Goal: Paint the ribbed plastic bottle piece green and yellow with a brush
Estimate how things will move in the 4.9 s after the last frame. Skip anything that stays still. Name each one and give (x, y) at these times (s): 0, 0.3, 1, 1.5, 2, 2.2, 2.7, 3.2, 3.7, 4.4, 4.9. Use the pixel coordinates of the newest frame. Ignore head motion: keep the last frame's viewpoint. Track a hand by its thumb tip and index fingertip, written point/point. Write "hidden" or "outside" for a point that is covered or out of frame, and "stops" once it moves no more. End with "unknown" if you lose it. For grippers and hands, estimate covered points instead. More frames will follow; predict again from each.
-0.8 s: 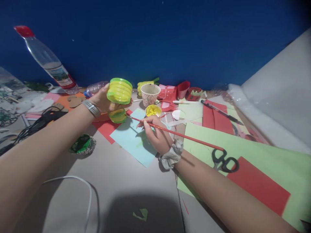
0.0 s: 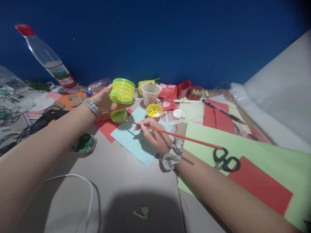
ribbed yellow-green plastic bottle piece: (122, 91) (121, 91) (124, 94) (124, 92) (124, 94) (125, 95) (121, 91) (117, 80) (109, 71) (151, 167) (149, 160)
red-handled paintbrush: (174, 135) (176, 127) (176, 133) (175, 137) (177, 137) (177, 135) (179, 116) (170, 117) (175, 116) (245, 70) (168, 68)
left hand: (114, 84)/(131, 89) (114, 84)/(131, 90) (116, 86)/(133, 90) (117, 85)/(132, 90) (120, 82)/(133, 90) (120, 85)/(132, 91) (114, 82)/(126, 83) (111, 75)/(123, 78) (100, 62)/(116, 69) (148, 182)/(155, 154) unknown
right hand: (142, 126)/(138, 129) (146, 120)/(142, 124) (144, 124)/(140, 128) (142, 127)/(138, 132) (145, 125)/(141, 130) (144, 125)/(141, 131) (161, 111)/(151, 118) (156, 113)/(150, 112) (157, 112)/(150, 112) (202, 55)/(180, 77) (156, 67)/(157, 67)

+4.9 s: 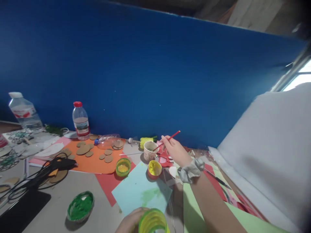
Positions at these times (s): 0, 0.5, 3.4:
ribbed yellow-green plastic bottle piece: outside (154, 227) hidden
red-handled paintbrush: (166, 140) (158, 139) (172, 133)
right hand: (159, 139)/(159, 137) (150, 140)/(151, 138) (171, 126)/(170, 134)

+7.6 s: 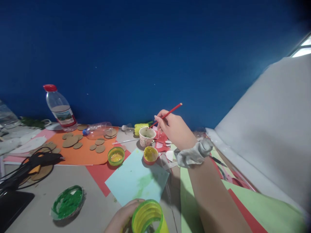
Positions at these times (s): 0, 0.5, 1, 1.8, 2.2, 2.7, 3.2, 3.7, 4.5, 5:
ribbed yellow-green plastic bottle piece: (149, 218) (150, 219) (149, 219) (149, 221) (150, 221) (150, 221) (151, 226) (141, 216) (146, 223) outside
red-handled paintbrush: (164, 117) (165, 117) (163, 117) (161, 122) (161, 124) (160, 132) (229, 158) (196, 154) (197, 170) (192, 167)
left hand: (145, 216)/(153, 209) (145, 230)/(153, 212) outside/(153, 211) (143, 230)/(150, 207) outside/(151, 208) (145, 227)/(151, 210) outside/(146, 204) (134, 222)/(150, 203) outside/(152, 207) outside/(148, 214)
right hand: (156, 117)/(158, 124) (156, 116)/(159, 123) (157, 116)/(158, 123) (158, 123)/(156, 129) (159, 126)/(155, 132) (156, 138)/(154, 146) (174, 143)/(158, 146) (201, 152)/(193, 153) (201, 167)/(198, 170) (188, 161)/(186, 165)

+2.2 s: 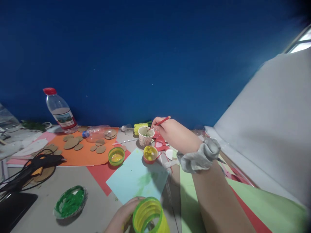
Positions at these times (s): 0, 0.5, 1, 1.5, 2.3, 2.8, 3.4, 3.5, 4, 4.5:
ribbed yellow-green plastic bottle piece: (150, 217) (150, 217) (152, 222) (142, 212) (146, 219) (144, 232) outside (139, 232) (142, 230) (143, 230)
red-handled paintbrush: (159, 124) (159, 131) (216, 152) (193, 152) (195, 167) (190, 164) (102, 148) (103, 153) (101, 157) (102, 156)
left hand: (145, 232)/(152, 205) (145, 223)/(152, 207) outside/(147, 202) (134, 217)/(149, 200) (140, 228)/(152, 204) outside/(148, 210) outside/(143, 216) outside/(144, 210) outside/(148, 208) outside/(148, 208)
right hand: (157, 125)/(153, 132) (155, 137)/(153, 145) (168, 140)/(154, 144) (198, 149)/(191, 151) (199, 164)/(196, 167) (186, 158)/(184, 163) (105, 139)/(100, 148) (104, 145)/(99, 153) (95, 158)/(90, 165) (98, 155)/(92, 162)

